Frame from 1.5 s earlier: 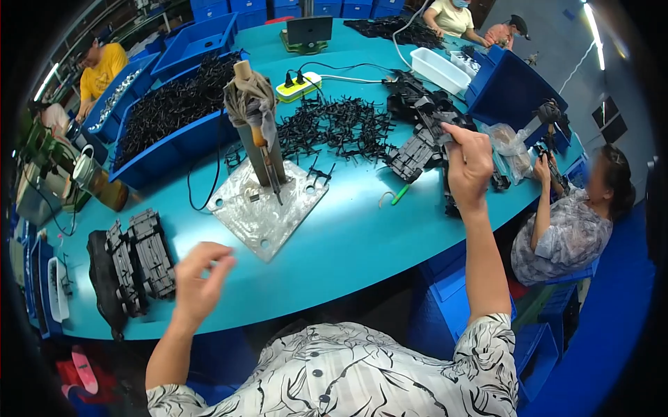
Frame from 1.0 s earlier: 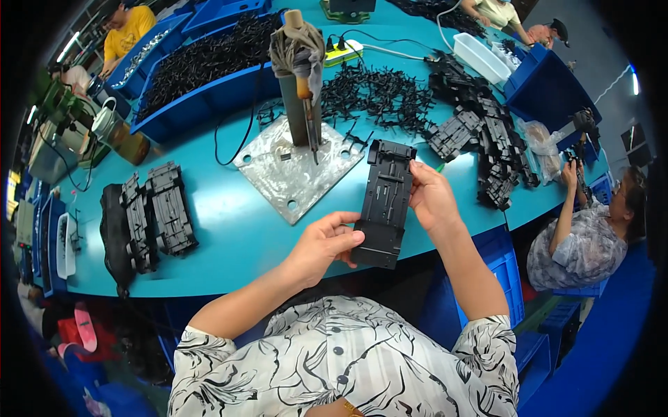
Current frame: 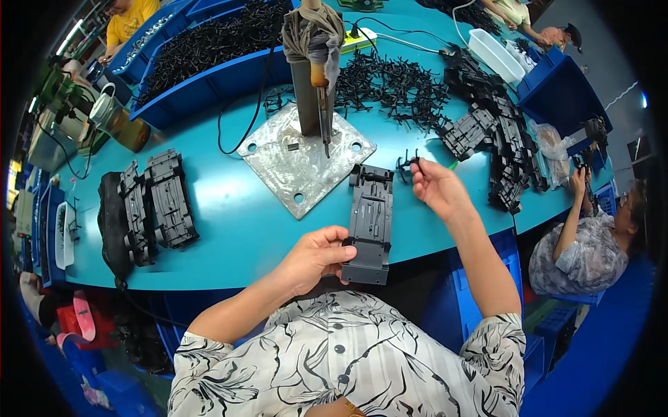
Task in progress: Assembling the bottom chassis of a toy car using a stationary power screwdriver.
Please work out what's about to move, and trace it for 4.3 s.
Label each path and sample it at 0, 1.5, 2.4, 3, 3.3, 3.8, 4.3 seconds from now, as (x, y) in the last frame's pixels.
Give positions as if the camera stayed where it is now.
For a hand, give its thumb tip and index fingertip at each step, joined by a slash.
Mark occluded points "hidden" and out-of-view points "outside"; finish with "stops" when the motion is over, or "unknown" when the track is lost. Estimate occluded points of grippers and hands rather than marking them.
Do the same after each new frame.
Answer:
black toy car chassis: (368, 224) (371, 223) (373, 228) (388, 226) (390, 223) (393, 229) (401, 226)
small black plastic axle piece: (407, 165) (365, 250) (364, 263) (376, 268) (380, 272) (382, 272) (384, 259)
left hand: (355, 248)/(356, 242) (356, 244)/(359, 242) (363, 249)/(361, 252) (367, 260)/(364, 261) (368, 262)/(365, 263) (369, 264)/(366, 264) (376, 258)/(373, 251)
right hand: (423, 158)/(416, 162) (380, 259)/(379, 253) (376, 273)/(376, 267) (379, 282)/(383, 275) (394, 266)/(393, 267) (393, 263)/(400, 247) (390, 255)/(389, 245)

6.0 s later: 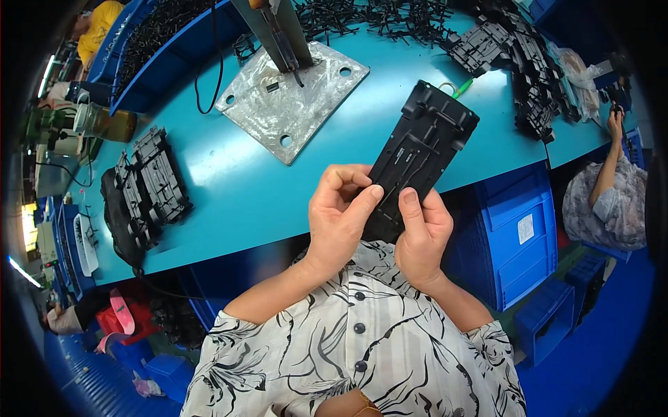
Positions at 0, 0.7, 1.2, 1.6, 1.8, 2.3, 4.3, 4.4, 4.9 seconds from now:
black toy car chassis: (416, 160) (386, 129) (376, 145) (356, 132) (346, 117) (341, 94) (334, 87) (334, 86) (328, 90)
small black plastic axle piece: (389, 204) (373, 181) (362, 166) (342, 153) (334, 135) (325, 109) (317, 99) (317, 98) (312, 102)
left hand: (380, 189)/(369, 198) (379, 197)/(368, 165) (330, 157)/(356, 158) (309, 145)/(331, 143) (300, 131)/(317, 132) (284, 100)/(309, 105) (274, 88)/(301, 91) (274, 87)/(300, 90) (270, 92)/(295, 96)
right hand: (409, 193)/(401, 182) (402, 169)/(388, 162) (391, 161)/(386, 165) (371, 145)/(360, 143) (363, 127)/(350, 128) (355, 103)/(336, 101) (348, 93)/(330, 99) (347, 92)/(329, 100) (341, 100)/(330, 107)

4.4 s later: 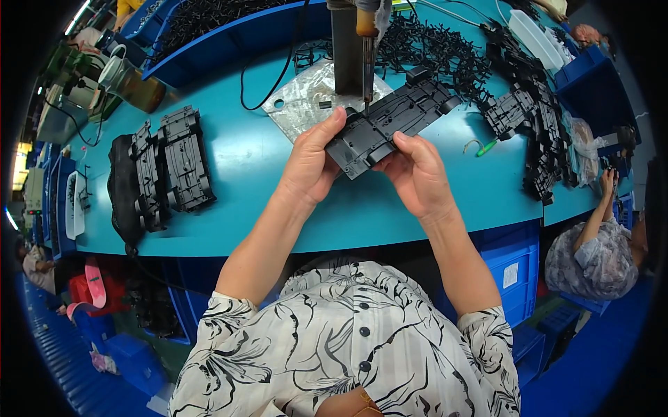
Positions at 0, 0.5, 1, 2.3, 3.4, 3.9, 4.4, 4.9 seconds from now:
black toy car chassis: (390, 123) (382, 124) (380, 121) (377, 122) (377, 119) (374, 112) stops
small black plastic axle piece: (373, 129) (365, 131) (364, 127) (360, 125) (360, 122) (358, 117) stops
left hand: (337, 107)/(354, 116) (330, 111)/(347, 120) (327, 104)/(348, 112) (318, 99)/(342, 110) (326, 102)/(342, 108) (324, 96)/(343, 105) (321, 93)/(347, 102) (320, 91)/(348, 103)
right hand: (402, 132)/(384, 135) (393, 138)/(380, 140) (391, 131)/(380, 135) (387, 128)/(374, 131) (389, 130)/(376, 134) (386, 123)/(374, 127) (382, 122)/(369, 125) (382, 120)/(367, 125)

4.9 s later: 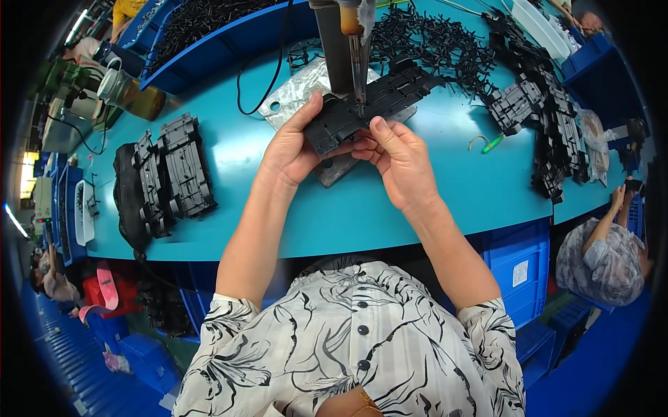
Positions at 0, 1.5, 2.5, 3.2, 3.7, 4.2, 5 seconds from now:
black toy car chassis: (368, 107) (367, 105) (438, 206) (404, 228) (406, 243) (401, 246) (398, 251)
small black plastic axle piece: (353, 113) (351, 112) hidden (411, 219) (412, 238) (403, 244) (401, 248)
left hand: (314, 92)/(345, 102) (314, 93)/(345, 104) (380, 169)/(386, 161) (403, 191)/(407, 181) (400, 215)/(403, 202) (390, 210)/(389, 207) (389, 215)/(390, 213)
right hand: (379, 119)/(364, 125) (376, 116)/(367, 123) (427, 214)/(433, 194) (433, 202)/(433, 194) (435, 216)/(436, 218) (423, 227)/(426, 229) (424, 231)/(423, 230)

